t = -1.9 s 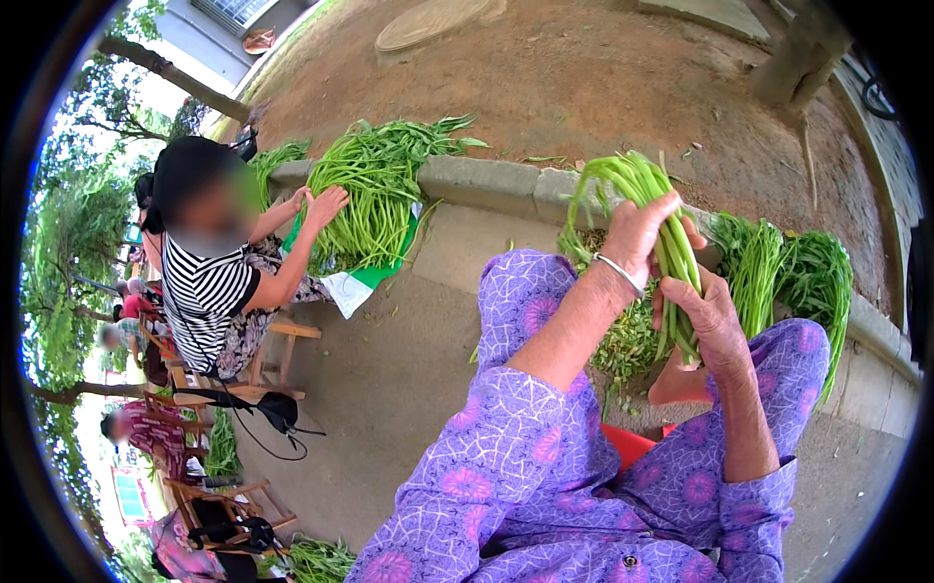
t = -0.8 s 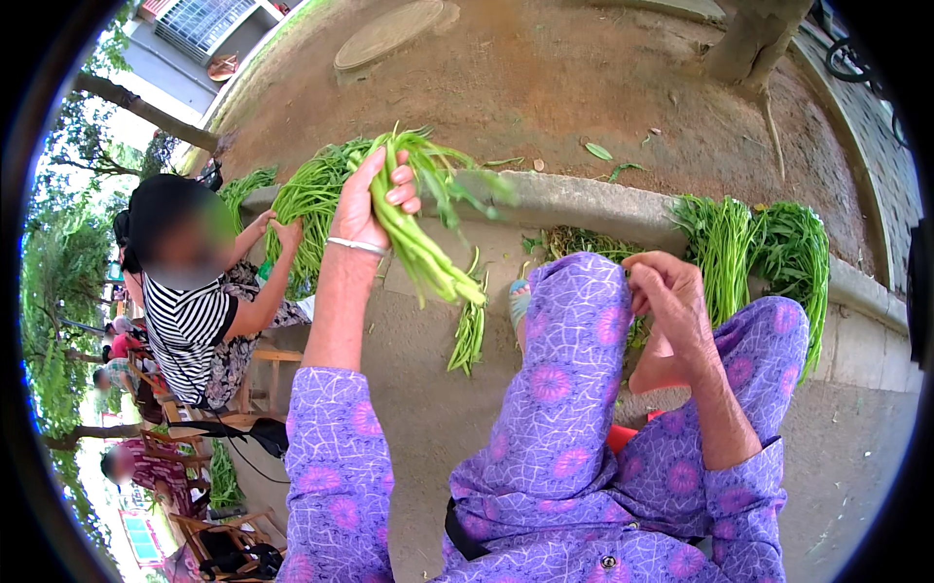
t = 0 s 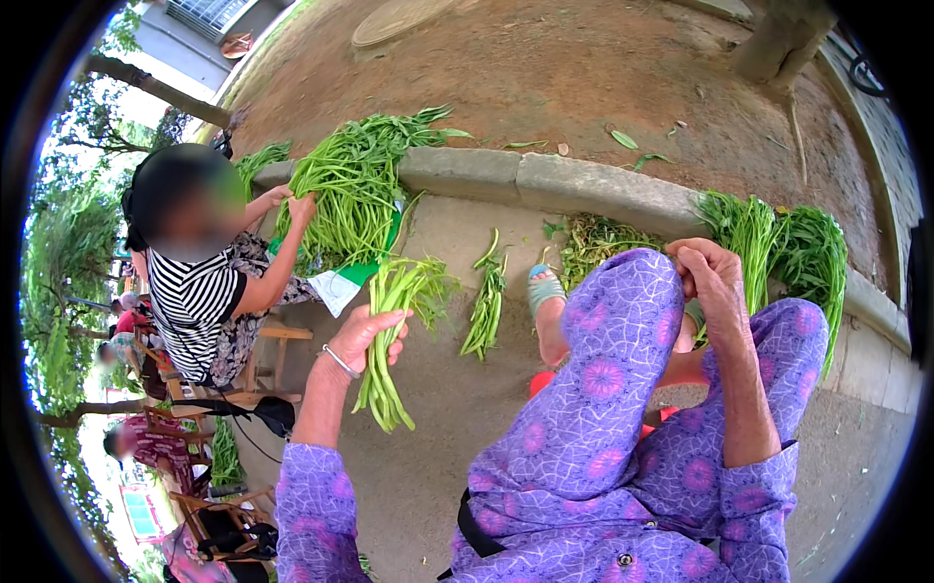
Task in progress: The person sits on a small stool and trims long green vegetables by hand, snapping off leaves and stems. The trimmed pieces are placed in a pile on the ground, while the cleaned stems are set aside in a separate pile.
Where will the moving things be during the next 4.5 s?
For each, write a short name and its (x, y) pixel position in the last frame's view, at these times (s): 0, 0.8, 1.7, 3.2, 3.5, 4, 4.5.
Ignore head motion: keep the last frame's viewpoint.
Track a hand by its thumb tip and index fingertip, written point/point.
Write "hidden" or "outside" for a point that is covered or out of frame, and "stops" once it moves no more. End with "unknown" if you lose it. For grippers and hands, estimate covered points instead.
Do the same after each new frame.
bunch of green water spinach stems: (385, 324) (400, 335) (376, 309) (387, 223) (451, 233) (477, 272) (473, 279)
left hand: (402, 312)/(410, 314) (410, 335)/(420, 336) (379, 322)/(394, 314) (395, 217)/(406, 211) (461, 252)/(459, 252) (471, 317)/(468, 318) (460, 320)/(452, 315)
right hand: (685, 250)/(669, 255) (663, 335)/(642, 340) (656, 333)/(641, 330) (664, 332)/(651, 328) (662, 331)/(651, 329) (650, 343)/(659, 334) (656, 338)/(655, 331)

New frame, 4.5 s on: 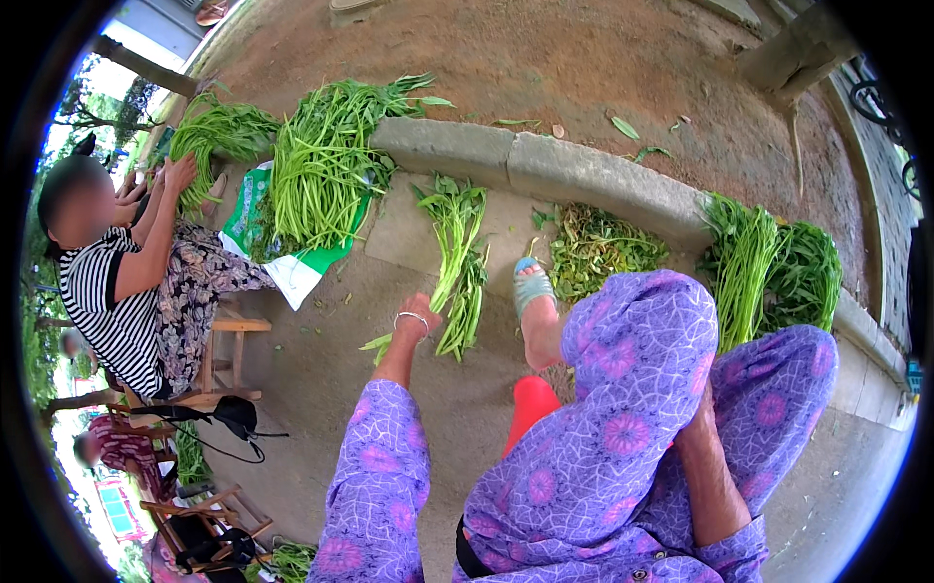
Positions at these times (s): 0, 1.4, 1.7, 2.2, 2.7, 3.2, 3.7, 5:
bunch of green water spinach stems: (450, 270) (464, 205) stops
left hand: (434, 316)/(425, 309) (524, 394)/(527, 389) (578, 347)/(579, 335) (815, 236)/(805, 234) (694, 211)/(691, 212) (682, 222)/(680, 226) (714, 250)/(708, 251) (731, 273)/(726, 274)
right hand: (670, 358)/(665, 348) (683, 358)/(667, 350) (679, 353)/(661, 348) (662, 378)/(642, 364) (838, 361)/(831, 351) (737, 368)/(733, 368) (720, 325)/(741, 322) (731, 325)/(736, 323)

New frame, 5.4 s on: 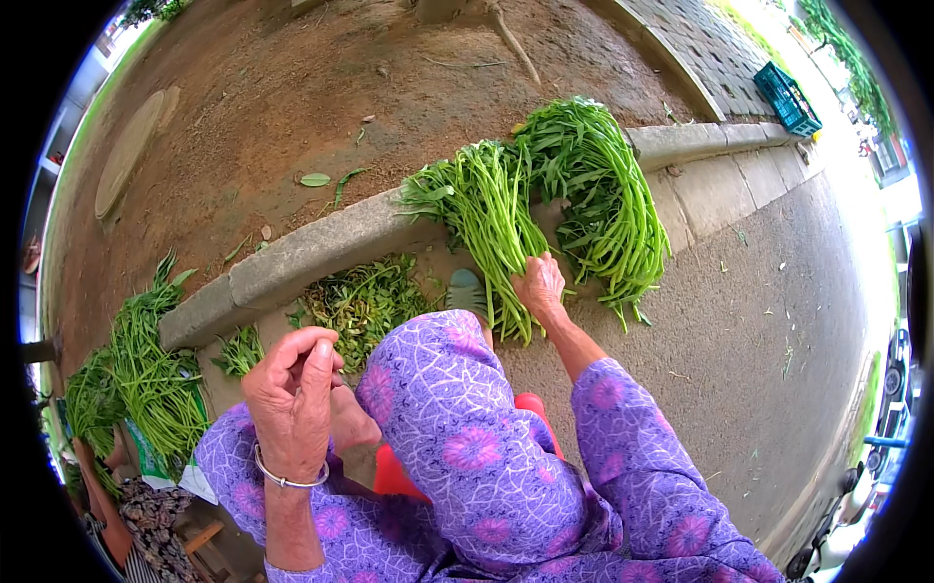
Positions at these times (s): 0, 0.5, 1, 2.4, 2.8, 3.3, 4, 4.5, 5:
bunch of green water spinach stems: (517, 240) (523, 228) (537, 224) (315, 335) (328, 359) (314, 371) (279, 367) (266, 347) (314, 339)
left hand: (323, 344)/(332, 337) (319, 349)/(327, 343) (309, 352)/(319, 349) (289, 325)/(348, 314) (325, 353)/(364, 340) (306, 337)/(339, 313) (262, 314)/(271, 317) (268, 322)/(280, 319) (357, 380)/(370, 376)
right hand: (517, 276)/(529, 271) (530, 257)/(536, 254) (535, 229)/(540, 236) (312, 377)/(315, 381) (321, 386)/(326, 380) (306, 394)/(312, 412) (323, 401)/(316, 389) (335, 379)/(337, 360) (314, 363)/(327, 354)

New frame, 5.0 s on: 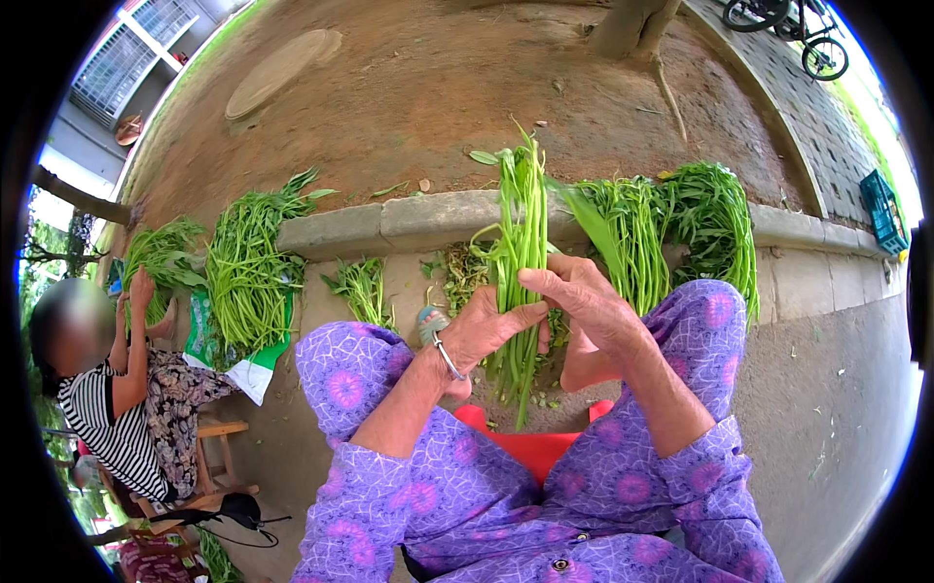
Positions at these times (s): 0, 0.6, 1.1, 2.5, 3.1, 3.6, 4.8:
bunch of green water spinach stems: (521, 262) (526, 285) (547, 303) (561, 284) (542, 279) (511, 269) (449, 275)
left hand: (546, 305)/(550, 309) (547, 322)/(541, 326) (564, 334)/(548, 350) (567, 340)/(579, 337) (558, 313)/(563, 320) (504, 268)/(528, 286) (429, 229)/(440, 228)
right hand: (526, 276)/(519, 281) (541, 266)/(540, 233) (594, 226)/(565, 195) (539, 282)/(524, 260) (521, 273)/(518, 260) (547, 232)/(525, 246) (506, 301)/(507, 292)

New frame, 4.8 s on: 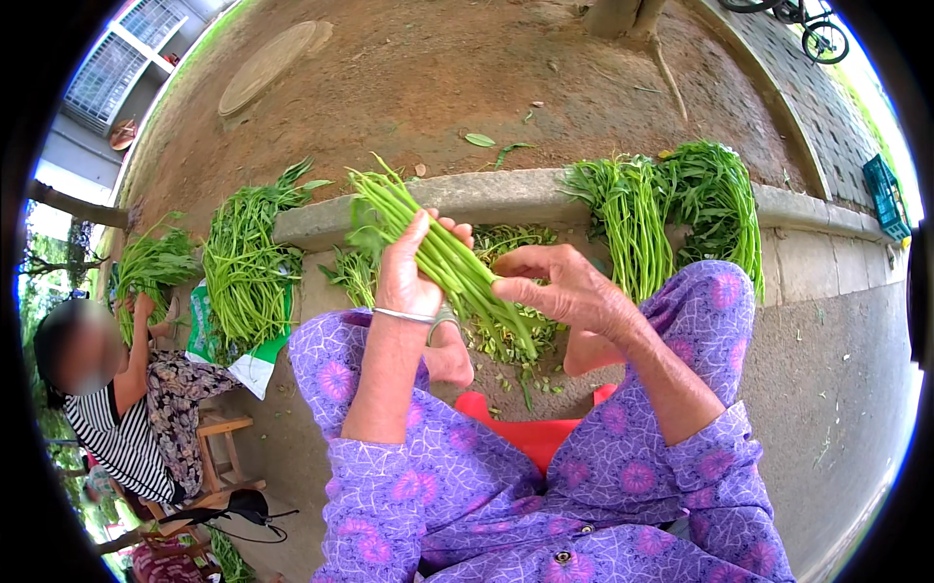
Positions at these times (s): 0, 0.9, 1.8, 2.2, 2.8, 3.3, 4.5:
bunch of green water spinach stems: (442, 259) (458, 233) (484, 251) (481, 245) (365, 201) (407, 200) (493, 236)
left hand: (420, 213)/(432, 211) (460, 223)/(474, 211) (483, 224)/(510, 230) (480, 227)/(498, 223) (321, 161)/(344, 149) (383, 160)/(403, 155) (512, 246)/(514, 237)
right hand: (501, 284)/(503, 275) (493, 282)/(499, 286) (493, 274)/(486, 294) (485, 282)/(483, 309) (513, 254)/(504, 266) (532, 230)/(520, 240) (532, 231)/(535, 249)

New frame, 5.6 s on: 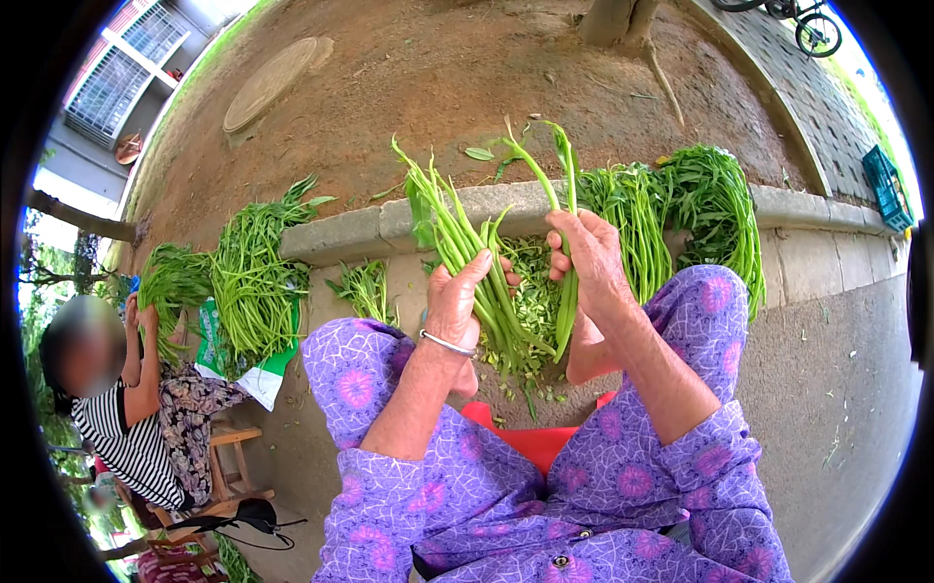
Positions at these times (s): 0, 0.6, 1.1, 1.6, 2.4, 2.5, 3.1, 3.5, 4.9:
bunch of green water spinach stems: (479, 270) (499, 259) (495, 262) (482, 278) (469, 280) (477, 279) (491, 271) (478, 274) (438, 263)
left hand: (487, 253)/(492, 248) (506, 259)/(516, 253) (506, 260)/(516, 253) (482, 254)/(491, 256) (469, 250)/(491, 254) (479, 253)/(497, 256) (502, 262)/(510, 260) (480, 249)/(499, 255) (442, 247)/(457, 228)
right hand: (554, 215)/(552, 227) (525, 238)/(520, 252) (516, 236)/(518, 246) (543, 229)/(536, 247) (555, 211)/(561, 223) (544, 221)/(554, 232) (518, 244)/(517, 256) (536, 227)/(532, 245) (539, 225)/(528, 239)

